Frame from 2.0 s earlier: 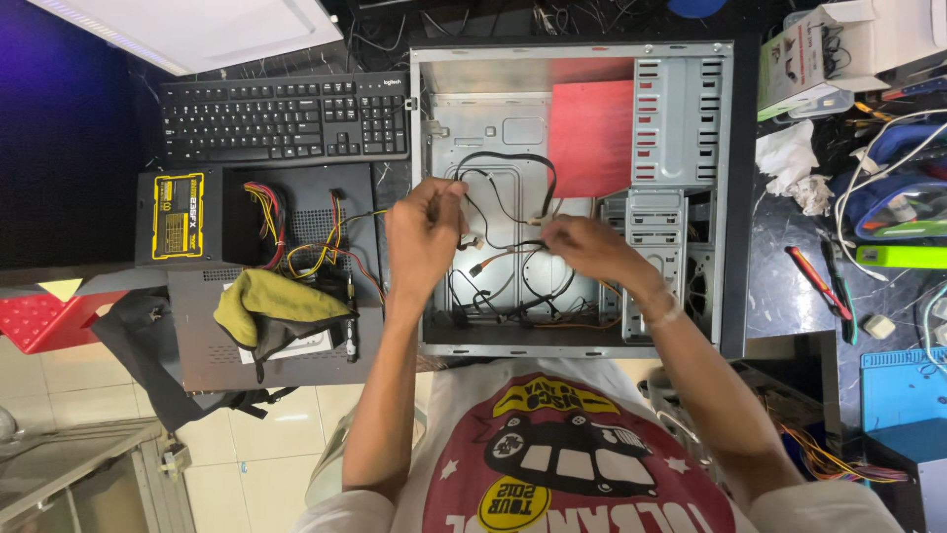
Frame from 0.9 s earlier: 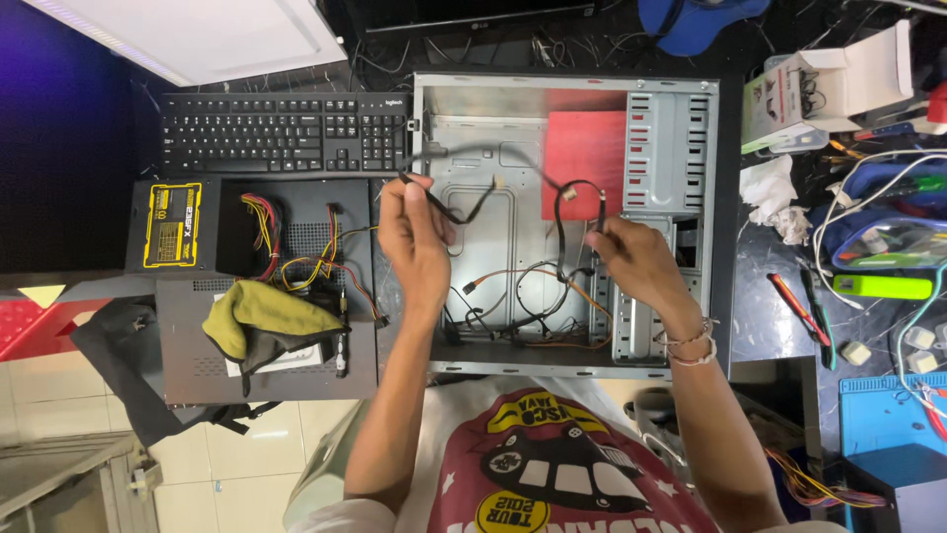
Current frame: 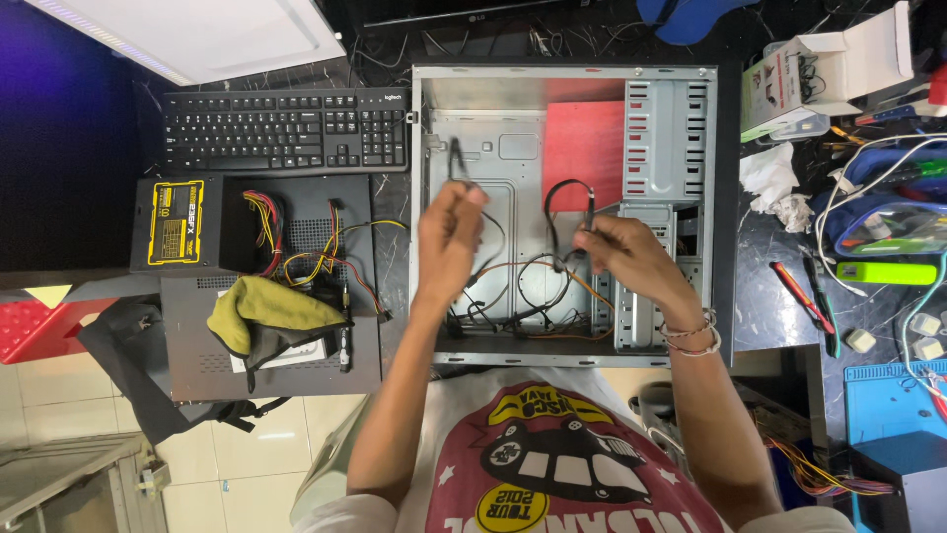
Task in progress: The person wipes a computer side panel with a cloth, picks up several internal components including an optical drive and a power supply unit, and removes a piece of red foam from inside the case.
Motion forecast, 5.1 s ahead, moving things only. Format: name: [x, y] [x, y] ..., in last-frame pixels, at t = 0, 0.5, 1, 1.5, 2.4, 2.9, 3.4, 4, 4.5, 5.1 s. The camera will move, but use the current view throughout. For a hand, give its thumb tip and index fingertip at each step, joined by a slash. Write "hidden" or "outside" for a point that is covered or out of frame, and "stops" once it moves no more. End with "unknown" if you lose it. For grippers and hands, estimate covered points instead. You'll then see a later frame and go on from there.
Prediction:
bunch of black and orange SATA cables: [481, 200] [546, 221] [537, 220] [513, 200] [530, 204] [524, 200] [497, 193] [503, 182] [500, 171] [539, 217]
left hand: [477, 203]/[490, 213] [526, 237]/[536, 250] [542, 234]/[536, 256] [510, 211]/[516, 232] [547, 226]/[547, 239] [545, 220]/[549, 229] [518, 216]/[522, 216] [526, 214]/[531, 211] [522, 209]/[527, 204] [551, 244]/[552, 251]
right hand: [583, 246]/[580, 264] [568, 257]/[564, 276] [563, 260]/[558, 253] [550, 275]/[553, 283] [567, 240]/[553, 220] [562, 243]/[573, 226] [545, 270]/[537, 269] [563, 293]/[575, 308] [572, 251]/[562, 250] [570, 212]/[565, 188]

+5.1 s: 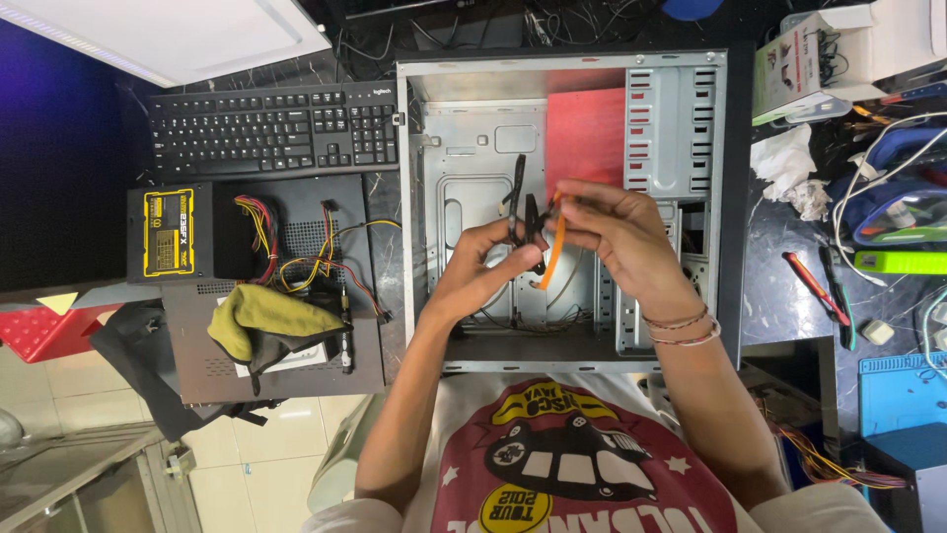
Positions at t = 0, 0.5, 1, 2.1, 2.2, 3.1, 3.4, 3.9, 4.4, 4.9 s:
bunch of black and orange SATA cables: [530, 225] [505, 222] [488, 203] [467, 216] [460, 208] [482, 224] [482, 229] [476, 219] [479, 226] [486, 223]
thin front-panel wires with black connectors: [518, 317] [518, 317] [518, 317] [517, 311] [517, 310] [533, 317] [537, 306] [545, 271] [533, 276] [553, 232]
left hand: [542, 256]/[543, 263] [527, 256]/[523, 258] [503, 245]/[507, 248] [490, 262]/[488, 261] [488, 254]/[488, 255] [497, 272]/[500, 271] [496, 271]/[500, 272] [490, 259]/[495, 264] [492, 268]/[494, 274] [497, 267]/[498, 274]
right hand: [563, 218]/[559, 191] [570, 206]/[561, 198] [498, 312]/[496, 318] [475, 288]/[480, 259] [478, 282]/[483, 270] [536, 332]/[541, 319] [540, 320]/[548, 325] [576, 248]/[584, 280] [546, 257]/[537, 268] [574, 215]/[567, 228]

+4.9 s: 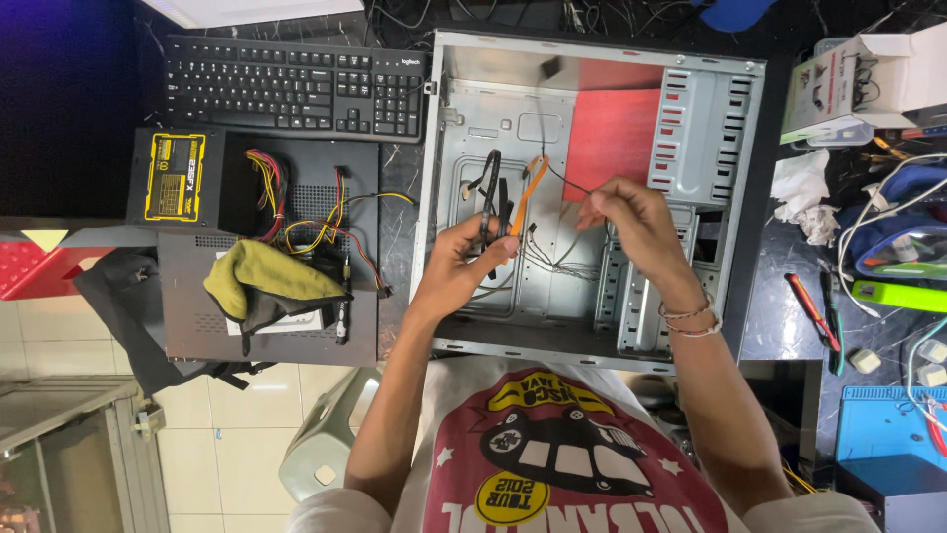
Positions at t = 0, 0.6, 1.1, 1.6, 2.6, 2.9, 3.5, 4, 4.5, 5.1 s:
bunch of black and orange SATA cables: [506, 203] [478, 210] [483, 204] [496, 198] [519, 192] [541, 198] [551, 170] [551, 164] [526, 174] [520, 208]
thin front-panel wires with black connectors: [570, 222] [575, 226] [566, 264] [528, 271] [534, 277] [561, 276] [549, 274] stops
left hand: [512, 249]/[512, 256] [479, 249]/[484, 249] [496, 238]/[500, 245] [510, 239]/[513, 244] [531, 239]/[533, 242] [550, 245]/[555, 241] [571, 204]/[569, 206] [564, 191]/[563, 193] [530, 206]/[533, 206] [531, 248]/[533, 250]
right hand: [595, 206]/[586, 218] [610, 200]/[606, 229] [601, 229]/[620, 266] [536, 280]/[517, 267] [532, 290]/[526, 289] [575, 254]/[562, 257] [589, 190]/[575, 199] [596, 181]/[582, 184] [588, 195]/[569, 187] [590, 189]/[620, 197]

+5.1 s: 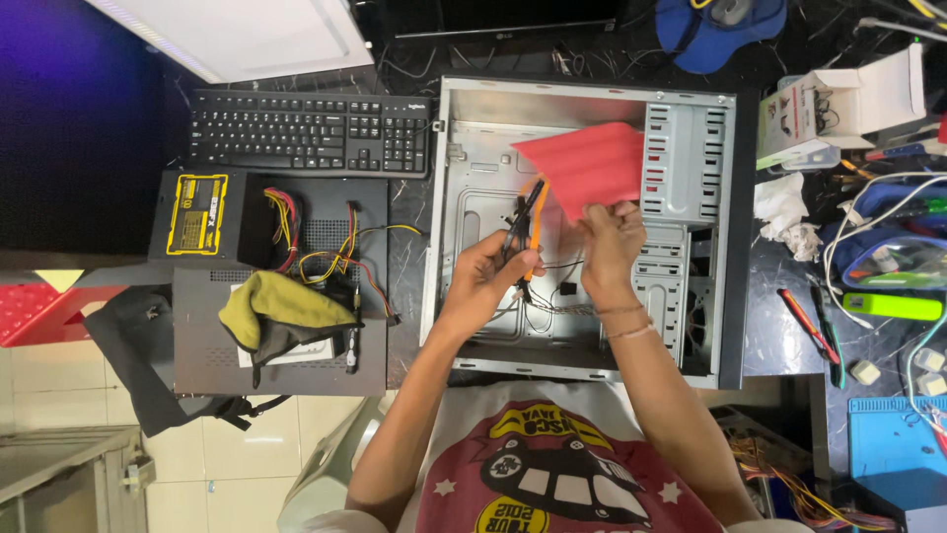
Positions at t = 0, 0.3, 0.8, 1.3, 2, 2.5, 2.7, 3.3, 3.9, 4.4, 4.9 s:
bunch of black and orange SATA cables: [525, 230] [460, 242] [200, 295] [213, 288] [261, 261] stops
red foam sheet: [587, 169] [568, 173] [388, 167] [301, 255] [177, 361] [242, 342] [320, 371] [487, 437] [507, 396] [482, 400] [391, 332]
left hand: [539, 262]/[541, 265] [459, 276]/[466, 271] [166, 314]/[186, 307] [194, 309]/[190, 292] [175, 357]/[202, 317] [220, 338]/[225, 317] [290, 355]/[293, 333] [411, 408]/[437, 415] [436, 371]/[451, 345] [423, 340]/[411, 325] [334, 329]/[313, 317]
right hand: [588, 214]/[616, 220] [572, 248]/[597, 227] [433, 284]/[428, 262] [350, 342]/[346, 329] [265, 335]/[258, 312] [326, 374]/[329, 354] [393, 399]/[396, 384] [553, 465]/[567, 443] [555, 439]/[603, 406] [540, 432]/[547, 439] [463, 382]/[458, 351]

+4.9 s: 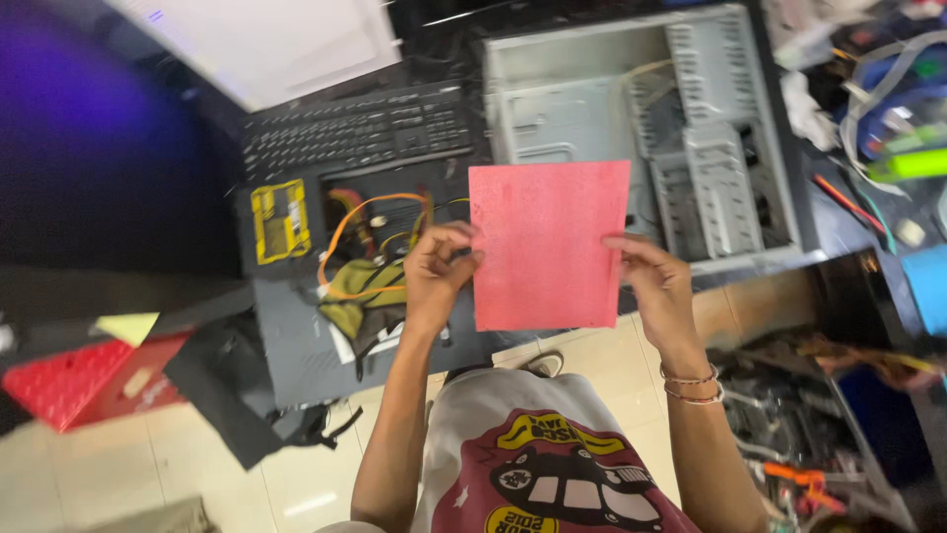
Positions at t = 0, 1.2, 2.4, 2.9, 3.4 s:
red foam sheet: [547, 244] [274, 239] [332, 224] stops
open metal computer case: [639, 151] [639, 151] [639, 151] [646, 169] [643, 169]
left hand: [483, 262]/[466, 252] [321, 267]/[318, 255] [555, 203]/[552, 172] [537, 209]/[514, 180] [529, 209]/[518, 165]
right hand: [619, 280]/[610, 252] [364, 256]/[363, 258] [764, 188]/[795, 158] [776, 199]/[819, 167] [785, 213]/[813, 185]

